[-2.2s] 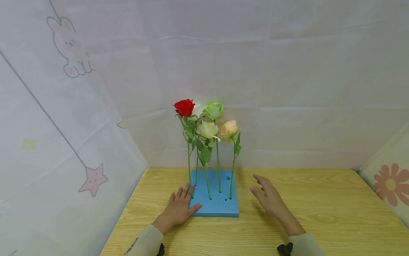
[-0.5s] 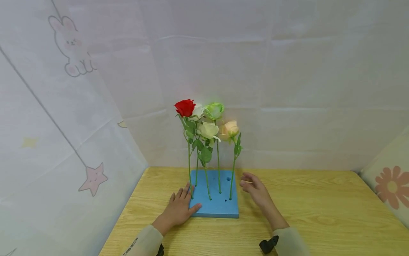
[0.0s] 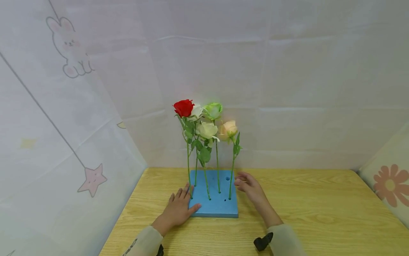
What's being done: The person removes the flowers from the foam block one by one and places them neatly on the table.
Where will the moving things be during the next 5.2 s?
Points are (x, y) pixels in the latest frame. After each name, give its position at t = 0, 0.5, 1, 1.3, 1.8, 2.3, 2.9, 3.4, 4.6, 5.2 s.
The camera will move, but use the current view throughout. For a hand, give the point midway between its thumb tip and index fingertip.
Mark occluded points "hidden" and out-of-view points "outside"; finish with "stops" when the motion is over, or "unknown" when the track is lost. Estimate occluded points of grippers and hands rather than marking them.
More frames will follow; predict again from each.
peach rose: (234, 154) (234, 154) (234, 154) (234, 155) (234, 155) (234, 154) (238, 151) (239, 150) (254, 153) (263, 154)
right hand: (232, 177) (229, 176) (226, 176) (224, 176) (224, 177) (222, 177) (224, 175) (225, 175) (239, 178) (250, 179)

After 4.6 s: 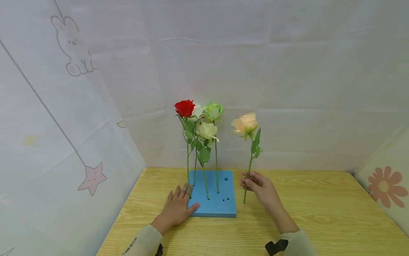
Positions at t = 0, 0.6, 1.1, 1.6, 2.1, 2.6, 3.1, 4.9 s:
peach rose: (252, 153) (262, 155) (271, 159) (281, 165) (291, 174) (302, 180) (310, 187) (343, 200)
right hand: (238, 177) (248, 179) (258, 183) (269, 186) (283, 192) (297, 197) (305, 202) (339, 219)

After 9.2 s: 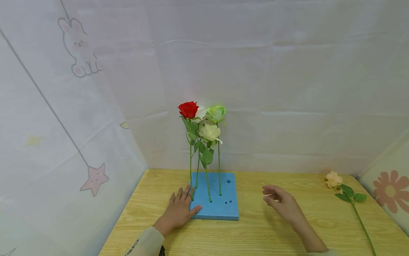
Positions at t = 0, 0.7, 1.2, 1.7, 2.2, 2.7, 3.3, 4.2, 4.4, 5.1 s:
right hand: (257, 192) (248, 192) (242, 189) (237, 188) (231, 186) (226, 184) (218, 182) (209, 178) (207, 178) (200, 177)

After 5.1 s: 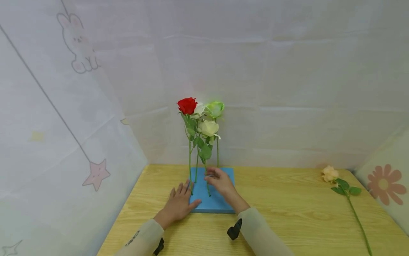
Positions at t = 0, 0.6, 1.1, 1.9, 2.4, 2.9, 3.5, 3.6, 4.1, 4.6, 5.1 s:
cream rose: (205, 153) (205, 153) (206, 153) (211, 151) (218, 153) (229, 158) (236, 163) (237, 165) (245, 170) (253, 175) (263, 178)
right hand: (200, 173) (197, 174) (198, 174) (201, 174) (208, 174) (218, 176) (230, 181) (231, 183) (237, 186) (246, 191) (258, 193)

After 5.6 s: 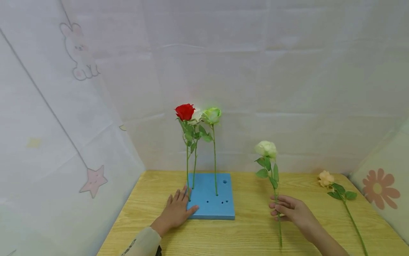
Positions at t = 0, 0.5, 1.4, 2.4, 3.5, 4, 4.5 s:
cream rose: (274, 186) (281, 193) (302, 200) (316, 202) (325, 202) (322, 200) (315, 188)
right hand: (268, 201) (277, 206) (297, 212) (312, 213) (322, 214) (325, 214) (327, 200)

